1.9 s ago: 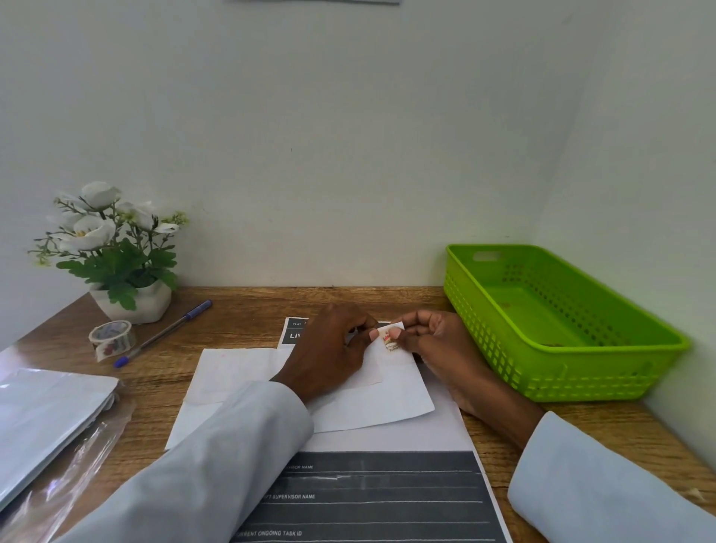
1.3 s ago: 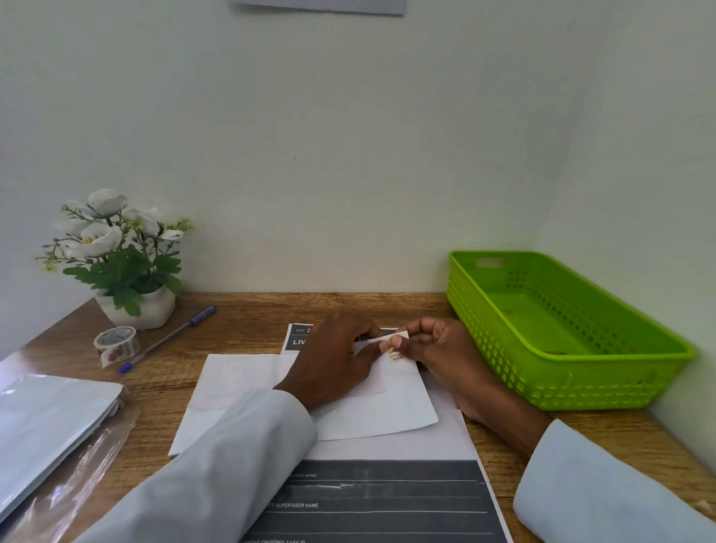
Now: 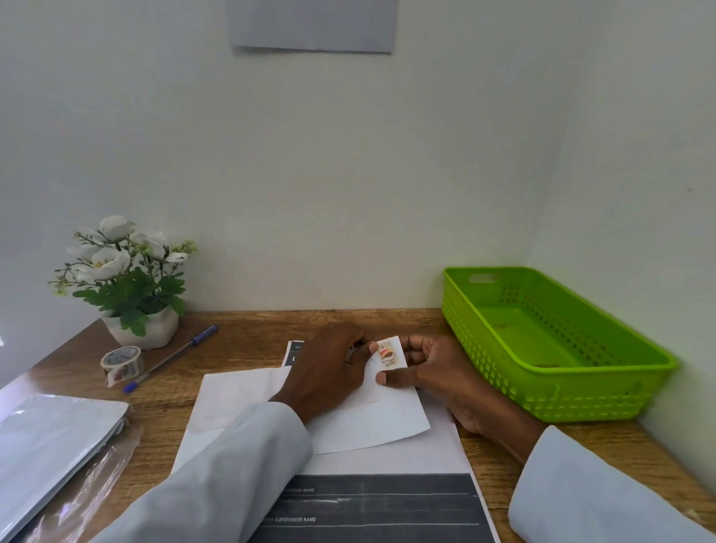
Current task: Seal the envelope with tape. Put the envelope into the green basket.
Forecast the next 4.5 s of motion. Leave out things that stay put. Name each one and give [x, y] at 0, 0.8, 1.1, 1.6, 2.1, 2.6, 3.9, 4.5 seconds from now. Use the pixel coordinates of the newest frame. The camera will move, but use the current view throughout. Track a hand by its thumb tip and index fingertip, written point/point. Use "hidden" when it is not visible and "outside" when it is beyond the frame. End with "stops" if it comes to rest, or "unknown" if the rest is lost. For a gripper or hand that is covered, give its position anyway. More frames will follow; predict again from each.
white envelope with sticker: [308, 408] [430, 247] [506, 235] [528, 303] [526, 323] [516, 323] stops
WS 16 printed sheet: [369, 477] [369, 477] [369, 477] [369, 477] [369, 477] [369, 477] [420, 447] [385, 446]
left hand: [375, 340]/[373, 350] [401, 201]/[403, 207] [462, 198]/[458, 207] [490, 288]/[474, 287] [482, 310]/[472, 292] [486, 293]/[476, 301] [345, 374]/[324, 342] [320, 365]/[302, 348]
right hand: [379, 380]/[381, 354] [479, 224]/[476, 221] [546, 212]/[545, 204] [561, 280]/[563, 280] [556, 303]/[554, 285] [527, 285]/[524, 285] [344, 400]/[365, 365] [329, 379]/[355, 373]

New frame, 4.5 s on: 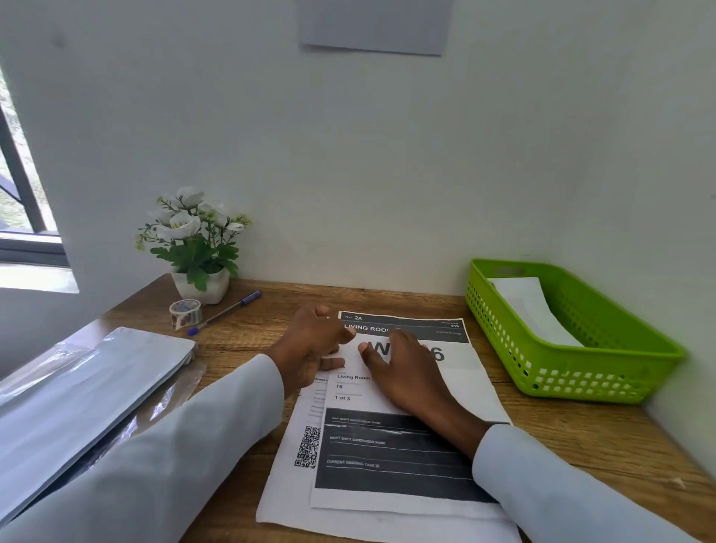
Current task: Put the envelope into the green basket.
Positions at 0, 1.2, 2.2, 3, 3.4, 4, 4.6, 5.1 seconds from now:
WS 16 printed sheet: [405, 403] [362, 346] [359, 361] [357, 348] [362, 340] [363, 334] [360, 338] [360, 349]
left hand: [354, 330]/[339, 314] [315, 284]/[315, 264] [297, 314]/[306, 310] [323, 343]/[324, 303] [319, 325]/[318, 313] [350, 325]/[345, 323] [315, 335]/[302, 301] [308, 347]/[333, 349]
right hand: [360, 343]/[382, 343] [418, 305]/[412, 308] [417, 325]/[403, 318] [395, 351]/[393, 321] [406, 326]/[406, 321] [378, 334]/[380, 335] [414, 342]/[421, 331] [397, 353]/[395, 355]

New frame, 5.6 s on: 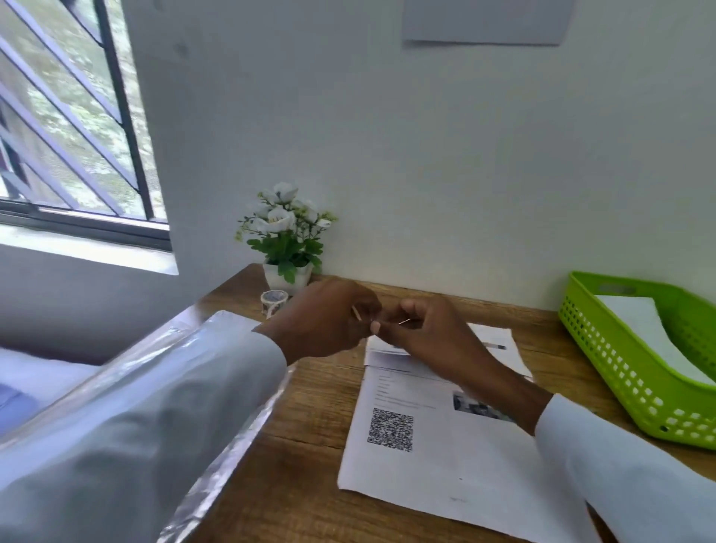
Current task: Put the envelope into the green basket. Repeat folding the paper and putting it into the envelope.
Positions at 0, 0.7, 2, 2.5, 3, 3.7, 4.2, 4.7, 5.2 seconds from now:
WS 16 printed sheet: [447, 356] [447, 356] [447, 356] [447, 356] [447, 356] [447, 356] [447, 356] [444, 367] [497, 360]
plain white envelope: [207, 334] [136, 432] [297, 320] [397, 319] [409, 330] [422, 314] [388, 306] [381, 315] [375, 312]
left hand: [376, 324]/[382, 319] [224, 368]/[200, 339] [343, 255]/[341, 255] [435, 280]/[444, 279] [450, 293]/[455, 281] [431, 365]/[432, 267] [395, 346]/[395, 272] [388, 350]/[388, 277] [381, 348]/[382, 275]
right hand: [373, 325]/[375, 326] [229, 367]/[235, 353] [401, 281]/[408, 267] [483, 316]/[488, 308] [481, 317]/[472, 313] [505, 297]/[481, 293] [487, 323]/[479, 324] [464, 379]/[467, 350] [494, 347]/[489, 330]

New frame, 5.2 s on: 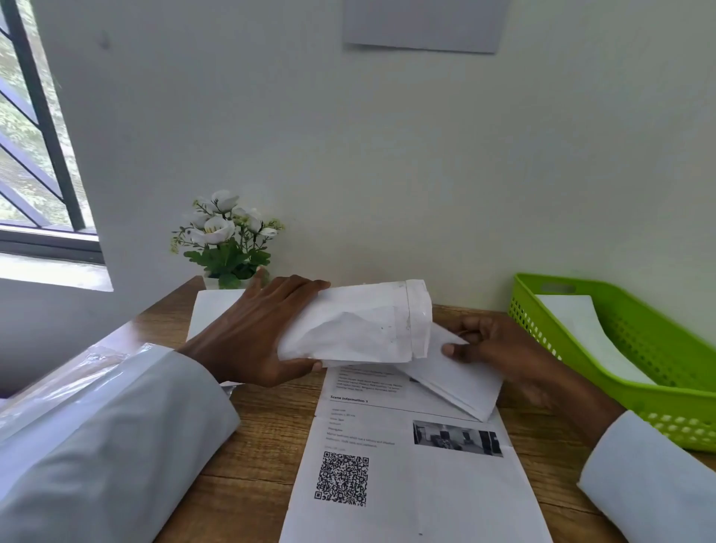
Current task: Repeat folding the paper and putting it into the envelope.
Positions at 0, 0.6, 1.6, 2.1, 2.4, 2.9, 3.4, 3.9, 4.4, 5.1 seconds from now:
WS 16 printed sheet: [445, 367] [439, 318] [470, 391] [460, 372] [462, 361] hidden hidden hidden hidden hidden
plain white envelope: [310, 329] [263, 306] [334, 345] [332, 338] [333, 334] [343, 346] [348, 350] [343, 325] [366, 403] [342, 409]
printed sheet with QR code: [412, 442] [412, 442] [412, 442] [412, 442] [412, 442] [412, 442] [412, 442] [412, 442] [472, 460] [458, 469]
left hand: [324, 365]/[326, 286] [288, 336]/[276, 263] [338, 384]/[358, 304] [336, 373]/[350, 297] [342, 369]/[352, 291] [333, 295]/[340, 298] [331, 295]/[338, 296] [316, 267]/[325, 273] [365, 318]/[370, 278] [357, 302]/[362, 264]
right hand: [442, 354]/[437, 337] [461, 322]/[451, 299] [436, 351]/[416, 323] [442, 349]/[436, 335] [442, 350]/[430, 345] [451, 353]/[426, 330] [441, 344]/[425, 345] [443, 301]/[434, 286] [435, 311]/[437, 279] [415, 313]/[411, 284]

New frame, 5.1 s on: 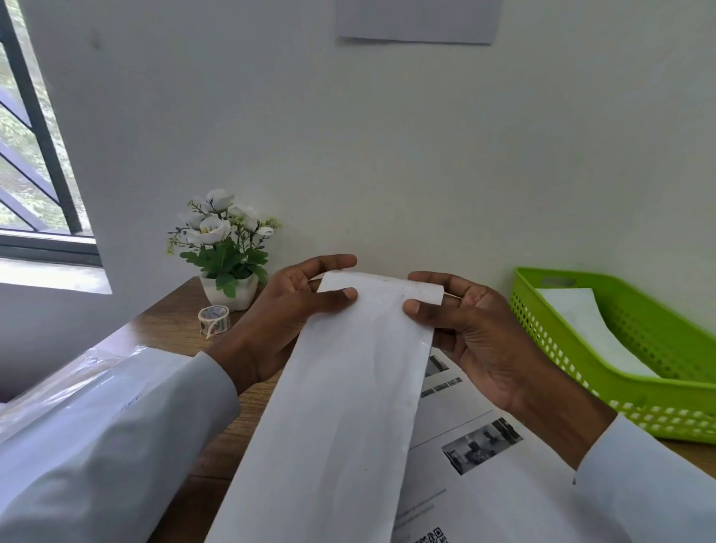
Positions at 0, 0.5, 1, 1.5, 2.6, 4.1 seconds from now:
plain white envelope: [341, 409] [342, 410] [354, 430] [335, 421] [370, 396] [435, 419]
left hand: [354, 300]/[359, 262] [360, 296]/[358, 287] [382, 306]/[370, 318] [354, 287]/[353, 303] [298, 275]/[305, 282] [360, 299]/[367, 294]
right hand: [413, 310]/[409, 280] [405, 314]/[403, 302] [392, 317]/[392, 315] [407, 318]/[411, 323] [376, 343]/[364, 342] [403, 304]/[405, 283]

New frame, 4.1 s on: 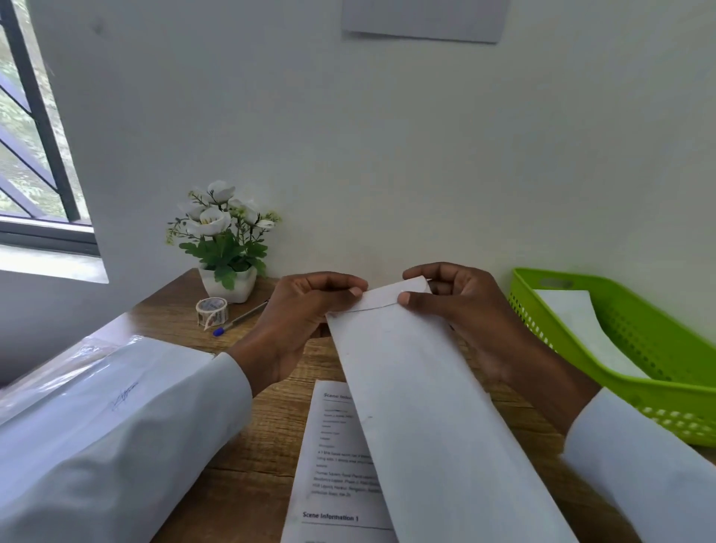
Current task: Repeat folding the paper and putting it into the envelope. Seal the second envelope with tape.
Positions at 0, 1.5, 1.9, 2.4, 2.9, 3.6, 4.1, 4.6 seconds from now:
plain white envelope: [431, 414] [388, 368] [367, 326] [370, 401] [363, 404] [303, 381] stops
left hand: [360, 294]/[366, 289] [303, 252]/[305, 250] [294, 302]/[304, 300] [266, 353]/[289, 370] [299, 390]/[298, 367] [199, 314]/[219, 298] [213, 319]/[225, 300] [234, 317]/[239, 302]
right hand: [402, 299]/[404, 279] [390, 342]/[376, 332] [417, 343]/[398, 335] [383, 462]/[361, 415] [396, 419]/[381, 400] [255, 309]/[252, 310] [249, 318]/[242, 307] [247, 315]/[239, 302]

